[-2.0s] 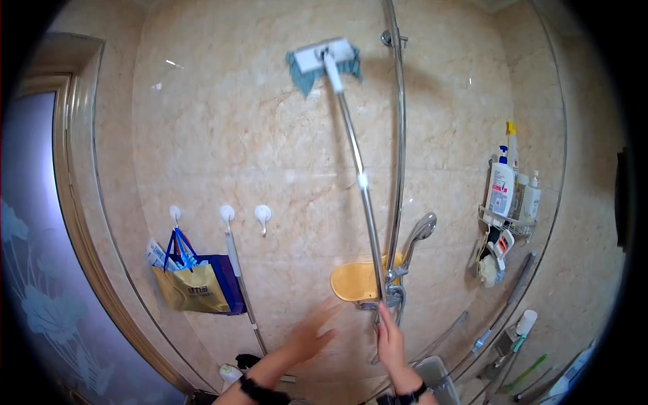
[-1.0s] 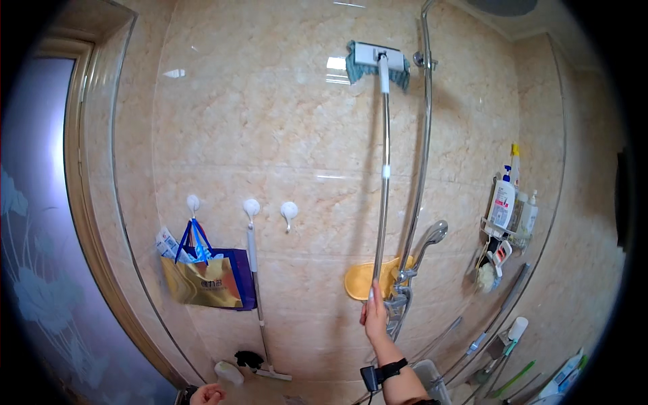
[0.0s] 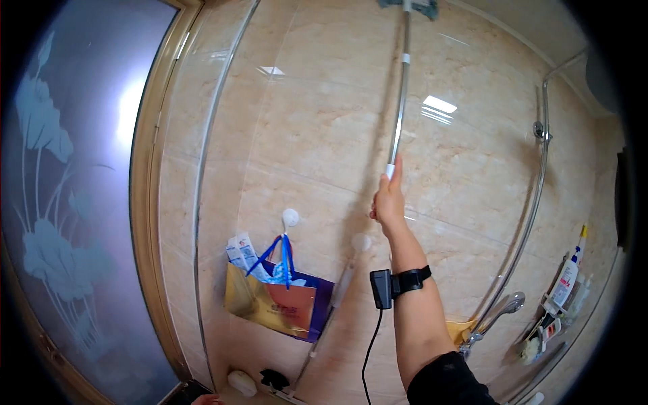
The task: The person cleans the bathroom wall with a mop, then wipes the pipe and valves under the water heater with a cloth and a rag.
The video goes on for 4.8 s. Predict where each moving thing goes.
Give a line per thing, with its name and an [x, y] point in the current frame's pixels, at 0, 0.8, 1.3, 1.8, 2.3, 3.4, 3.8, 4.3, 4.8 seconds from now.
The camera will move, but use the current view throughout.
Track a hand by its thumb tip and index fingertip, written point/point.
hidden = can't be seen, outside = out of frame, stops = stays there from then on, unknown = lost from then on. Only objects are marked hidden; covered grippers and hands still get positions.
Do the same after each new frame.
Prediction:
flat mop with steel handle and teal cloth: [405, 66] [313, 168] [306, 214] [374, 107] [381, 264] [508, 129] [526, 175] [467, 284] [457, 260]
left hand: [215, 402]/[215, 397] [271, 298]/[271, 273] [323, 272]/[303, 245] [389, 147]/[366, 120] [393, 352]/[379, 329] [499, 170]/[493, 137] [514, 220]/[510, 187] [461, 363]/[453, 336] [463, 296]/[451, 274]
right hand: [386, 176]/[400, 157] [316, 305]/[327, 286] [334, 368]/[340, 353] [379, 286]/[390, 262] outside [474, 266]/[483, 250] [472, 312]/[482, 296] outside outside

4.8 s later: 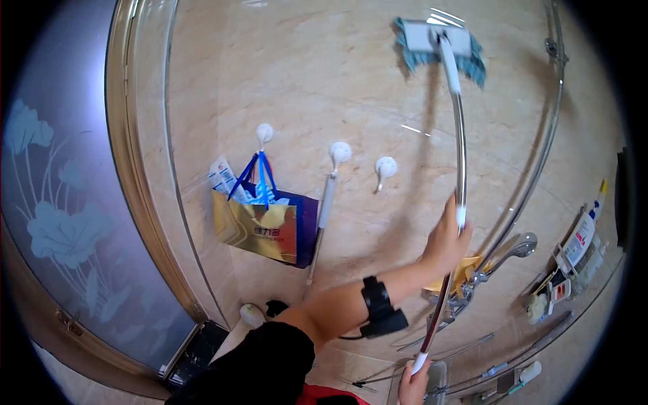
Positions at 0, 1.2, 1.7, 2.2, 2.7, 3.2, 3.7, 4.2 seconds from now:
flat mop with steel handle and teal cloth: [462, 182] [405, 228] [466, 290] [401, 176] [520, 182] [508, 226] [455, 303] [430, 270]
left hand: [466, 227]/[453, 197] [439, 271]/[421, 245] [470, 343]/[467, 315] [432, 222]/[420, 192] [517, 206]/[515, 181] [501, 252]/[501, 224] [445, 355]/[442, 332] [441, 326]/[436, 302]
right hand: [406, 367]/[419, 356] [444, 394]/[457, 388] outside [404, 375]/[417, 373] [417, 347]/[414, 351] [404, 361]/[402, 365] outside outside

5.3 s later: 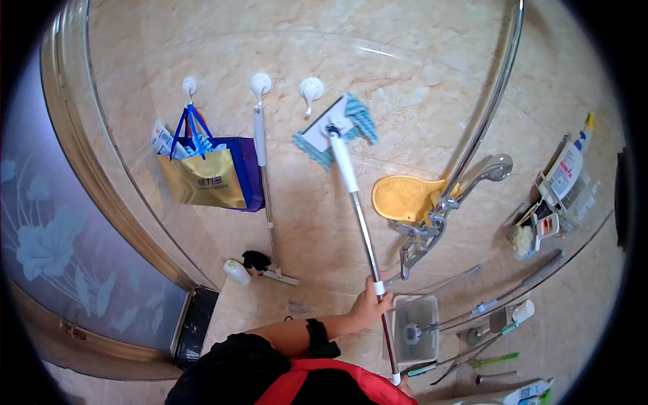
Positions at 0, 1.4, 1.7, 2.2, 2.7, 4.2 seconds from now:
flat mop with steel handle and teal cloth: [367, 238] [519, 215] [549, 183] [509, 136] [555, 114] hidden
left hand: [389, 294]/[381, 275] [519, 285]/[529, 255] [552, 228]/[554, 201] [515, 169]/[511, 144] [562, 145]/[554, 120] [360, 249]/[361, 241]
right hand: [390, 381]/[395, 380] [421, 373]/[427, 376] [444, 341]/[452, 342] [447, 286]/[454, 286] [506, 266]/[511, 258] [590, 179]/[591, 186]

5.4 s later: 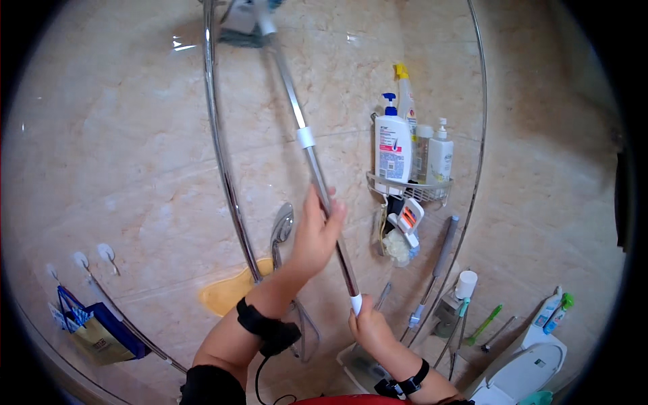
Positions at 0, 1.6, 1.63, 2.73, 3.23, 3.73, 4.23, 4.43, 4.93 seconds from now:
flat mop with steel handle and teal cloth: [305, 137] [295, 185] [302, 184] [368, 222] [340, 236] [363, 271] [374, 279] [363, 245] [355, 253]
left hand: [337, 207]/[325, 184] [341, 248]/[332, 235] [346, 247]/[338, 233] [376, 293]/[365, 284] [357, 267]/[346, 251] [383, 309]/[373, 303] [405, 308]/[396, 303] [394, 272]/[383, 267] [393, 271]/[382, 264]
right hand: [351, 313]/[363, 299] [366, 333]/[372, 318] [367, 334]/[373, 319] [358, 375]/[370, 364] [367, 385]/[379, 371] outside/[397, 394] [437, 391]/[444, 377] [443, 362]/[446, 347] [463, 337]/[461, 327]

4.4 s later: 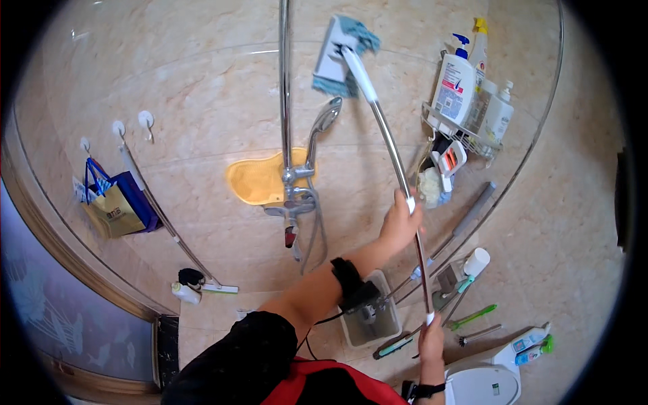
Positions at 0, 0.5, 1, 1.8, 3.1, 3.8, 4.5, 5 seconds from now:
flat mop with steel handle and teal cloth: [399, 170] [389, 174] [390, 190] [376, 245] [382, 271] [531, 209] [551, 177] [546, 67]
left hand: [419, 206]/[411, 197] [419, 204]/[411, 193] [415, 224]/[406, 214] [390, 286]/[384, 279] [393, 315]/[385, 310] [530, 276]/[533, 261] [409, 311]/[425, 303] [301, 265]/[313, 264]
right hand: [425, 328]/[434, 314] [453, 312]/[456, 300] [431, 329]/[435, 319] [374, 379]/[384, 372] [381, 399]/[390, 390] outside/[428, 400] [489, 340]/[500, 324] [538, 243]/[547, 224]

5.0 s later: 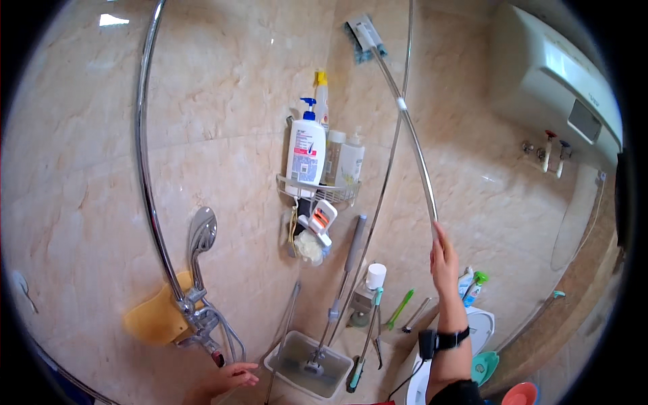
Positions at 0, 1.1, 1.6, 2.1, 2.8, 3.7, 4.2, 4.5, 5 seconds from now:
flat mop with steel handle and teal cloth: [402, 105] [436, 13] [452, 63] [424, 93] [394, 91] [412, 184] [443, 164] [472, 178] [487, 251]
left hand: [249, 376]/[255, 368] [241, 375]/[244, 368] [254, 370]/[257, 365] [249, 370]/[250, 368] [274, 381]/[279, 378] [432, 209]/[417, 201] [455, 192]/[447, 182] [483, 211]/[477, 200] [493, 277]/[490, 272]
right hand: [436, 242]/[436, 225] [501, 107]/[496, 92] [493, 197]/[493, 178] [458, 222]/[459, 205] [435, 213]/[436, 195] [470, 304]/[468, 287] [482, 304]/[485, 285] [482, 327]/[489, 307] [486, 384]/[475, 378]

